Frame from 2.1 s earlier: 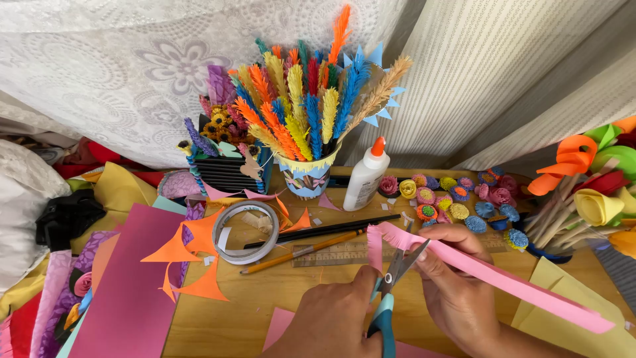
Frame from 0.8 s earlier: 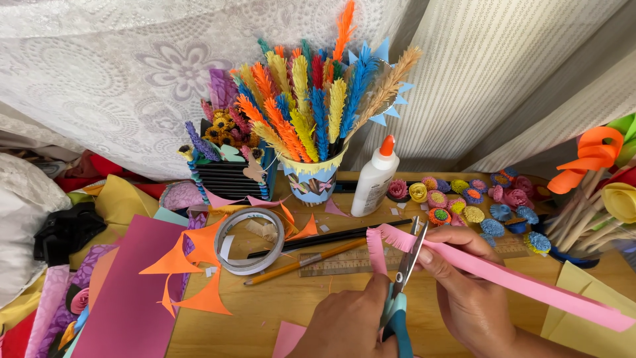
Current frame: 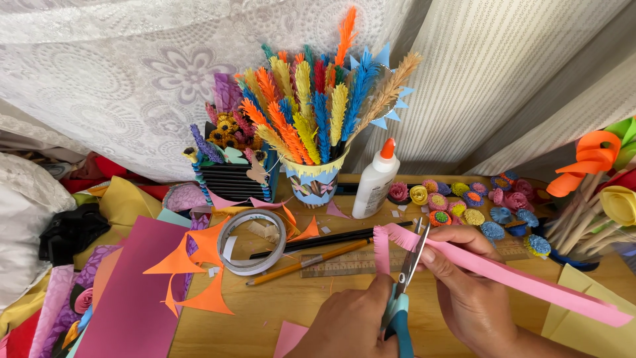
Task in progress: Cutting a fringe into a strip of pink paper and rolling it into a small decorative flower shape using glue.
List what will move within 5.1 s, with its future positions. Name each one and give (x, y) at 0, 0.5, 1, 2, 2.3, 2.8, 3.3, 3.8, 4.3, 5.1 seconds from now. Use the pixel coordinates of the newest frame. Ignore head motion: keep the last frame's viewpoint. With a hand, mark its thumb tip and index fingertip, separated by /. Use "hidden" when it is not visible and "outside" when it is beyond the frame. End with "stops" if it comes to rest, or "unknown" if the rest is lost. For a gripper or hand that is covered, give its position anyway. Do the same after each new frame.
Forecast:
left hand: (388, 335)/(387, 304) (389, 335)/(389, 304) (390, 337)/(397, 268) (394, 339)/(393, 250) (390, 339)/(385, 245) (388, 334)/(392, 292) (383, 331)/(391, 277) (385, 332)/(389, 300) (386, 332)/(389, 298) (387, 333)/(386, 305)

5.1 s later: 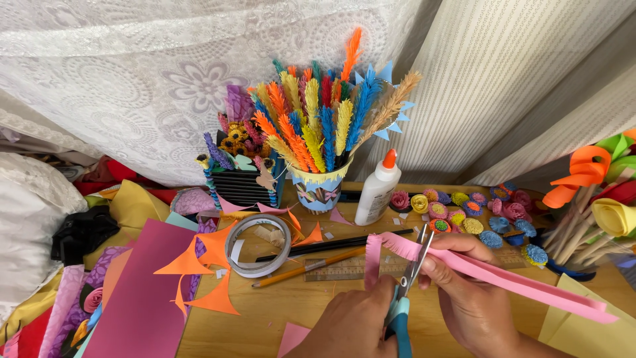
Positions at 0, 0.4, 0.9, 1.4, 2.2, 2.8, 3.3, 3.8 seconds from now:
left hand: (387, 336)/(386, 308) (391, 340)/(391, 306) (391, 334)/(390, 306) (387, 335)/(389, 303) (391, 338)/(391, 308) (388, 334)/(389, 303) (392, 338)/(387, 248) (400, 340)/(400, 293)

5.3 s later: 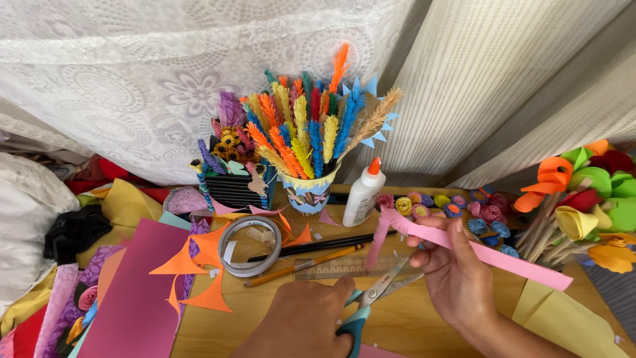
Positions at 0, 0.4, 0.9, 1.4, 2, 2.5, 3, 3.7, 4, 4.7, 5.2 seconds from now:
teal-handled scissors: (369, 296) (363, 330) (360, 342) stops
fringed pink paper strip: (435, 236) (424, 242) (401, 269) (395, 282) (392, 281) (392, 287) (394, 281) (393, 291) (379, 275) (386, 296) (385, 274)
left hand: (345, 337)/(344, 297) (348, 330)/(342, 313) (361, 302)/(347, 304) (365, 284)/(371, 284) (368, 287)/(372, 280) (374, 288)/(371, 286) (366, 285)/(369, 281) (378, 292)/(375, 301) (353, 279)/(356, 276) (373, 295)/(364, 286) (345, 268)/(350, 256)
right hand: (457, 222)/(420, 223) (406, 245)/(405, 228) (379, 273)/(375, 263) (379, 290)/(377, 265) (383, 291)/(374, 267) (379, 294)/(369, 277) (394, 287)/(385, 276) (389, 297)/(381, 283) (427, 268)/(401, 265) (379, 299)/(368, 271) (393, 270)/(387, 268)

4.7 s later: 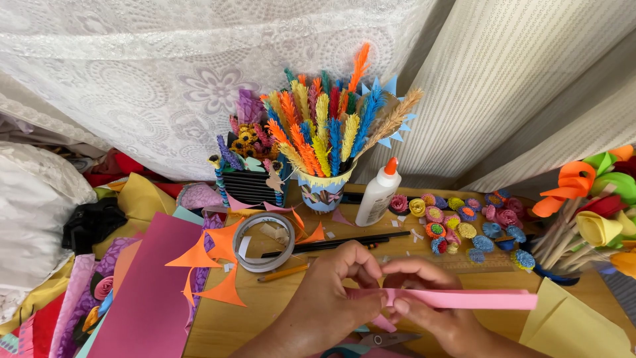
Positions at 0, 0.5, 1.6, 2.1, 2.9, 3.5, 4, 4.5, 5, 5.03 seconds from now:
teal-handled scissors: (375, 341) (375, 341) (372, 343) (373, 335) (405, 308) (397, 306) (394, 293) stops
fringed pink paper strip: (402, 296) (402, 274) (394, 250) (396, 251) (413, 240) (434, 234) (436, 240) (431, 257) stops
left hand: (390, 295)/(380, 285) (361, 267)/(367, 255) (351, 330)/(349, 329) (349, 328)/(346, 328) outside/(395, 323) (378, 353)/(376, 321) (369, 337)/(379, 303) (396, 342)/(383, 279) (390, 338)/(383, 291) (389, 338)/(383, 295)
right hand: (395, 299)/(383, 271) (409, 271)/(403, 268) (394, 253)/(387, 242) (394, 252)/(389, 238) (413, 243)/(408, 233) (436, 236)/(434, 223) (435, 248)/(434, 232) (424, 262)/(428, 249) stops

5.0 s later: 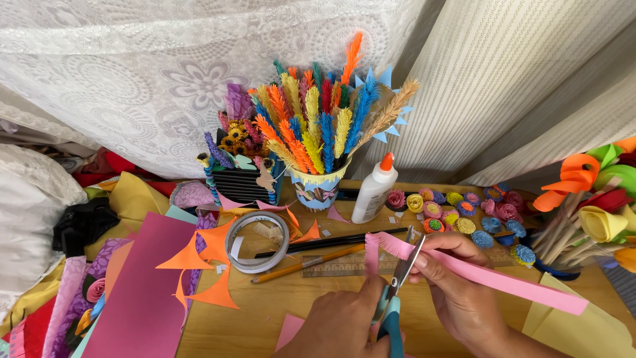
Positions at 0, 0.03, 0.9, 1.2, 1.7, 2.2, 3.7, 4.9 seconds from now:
left hand: (388, 337)/(380, 288) (388, 336)/(380, 292) (380, 335)/(376, 307) (382, 338)/(381, 302) (378, 335)/(378, 305) (377, 331)/(380, 301) (380, 336)/(382, 310) (373, 332)/(380, 295)

